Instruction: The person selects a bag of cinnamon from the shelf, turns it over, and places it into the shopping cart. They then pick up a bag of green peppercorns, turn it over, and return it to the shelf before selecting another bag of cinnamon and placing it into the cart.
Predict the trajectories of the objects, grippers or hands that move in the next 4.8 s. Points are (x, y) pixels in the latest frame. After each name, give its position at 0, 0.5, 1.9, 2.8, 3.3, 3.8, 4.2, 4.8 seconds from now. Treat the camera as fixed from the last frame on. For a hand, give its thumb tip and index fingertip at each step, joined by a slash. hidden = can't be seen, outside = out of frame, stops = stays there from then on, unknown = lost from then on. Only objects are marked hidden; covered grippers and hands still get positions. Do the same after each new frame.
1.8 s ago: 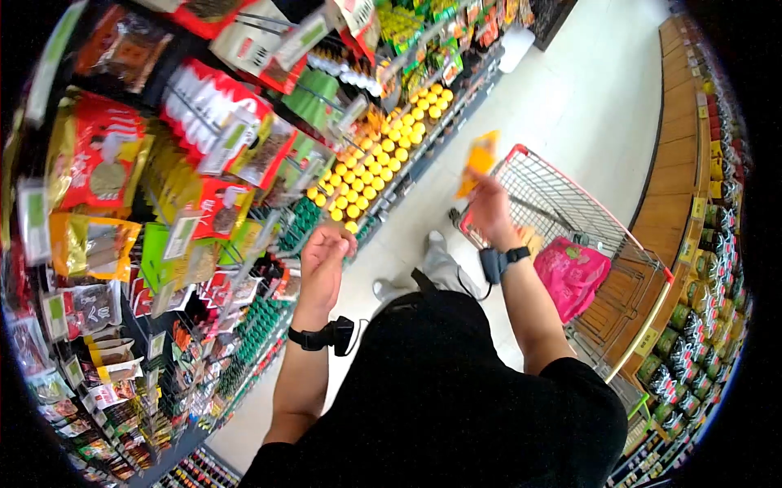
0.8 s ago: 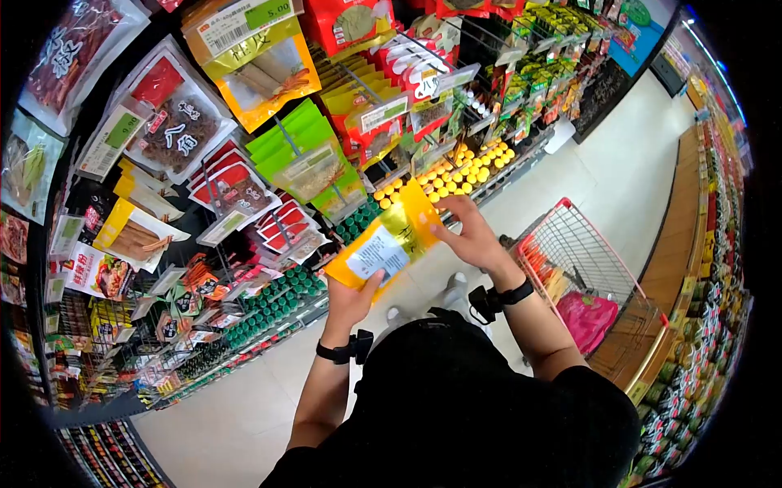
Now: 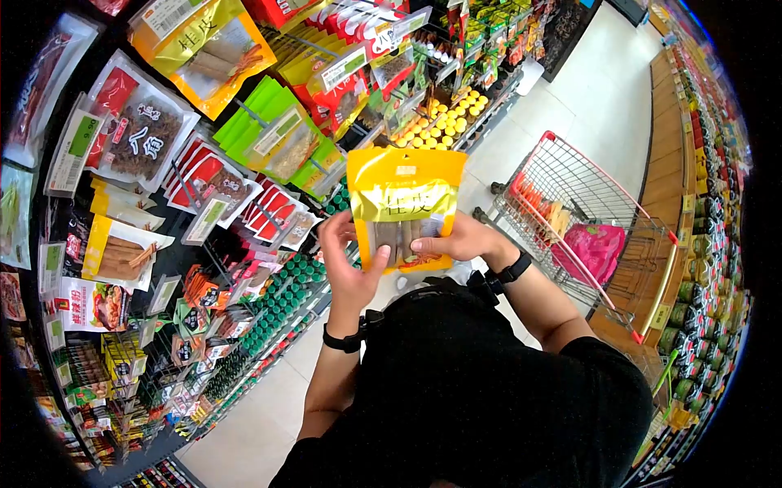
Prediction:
yellow bag of cinnamon: (404, 207) (375, 203) (246, 119) (235, 99) (208, 78) (198, 62) (213, 52) (213, 52)
left hand: (384, 244)/(356, 219) (370, 254)/(346, 235) (234, 173)/(238, 155) (227, 137)/(227, 130) (230, 95)/(201, 107) (255, 88)/(201, 76) (295, 119)/(220, 88) (468, 283)/(464, 281)
right hand: (414, 247)/(398, 217) (385, 244)/(381, 189) (373, 157)/(355, 166) (354, 162)/(346, 168) (355, 177)/(347, 179) (365, 183)/(357, 184) (407, 229)/(397, 222) (475, 302)/(464, 284)

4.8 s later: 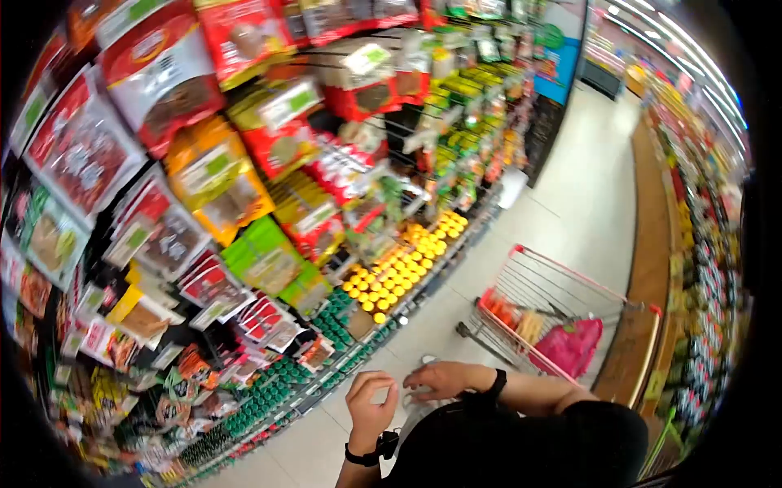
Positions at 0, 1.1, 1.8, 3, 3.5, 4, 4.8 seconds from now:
cream and red bag of green peppercorns: hidden (532, 332) (546, 279) (398, 259) (421, 221) (439, 183) (427, 102)
left hand: (396, 384)/(391, 382) (558, 292)/(563, 288) (533, 295)/(533, 292) (406, 272)/(382, 257) (437, 273)/(420, 230) (445, 220)/(435, 192) (426, 186)/(421, 179)
right hand: (415, 401)/(408, 387) (529, 344)/(528, 343) (540, 287)/(541, 295) (416, 276)/(411, 255) (416, 229)/(396, 241) (434, 193)/(418, 198) (437, 96)/(437, 92)

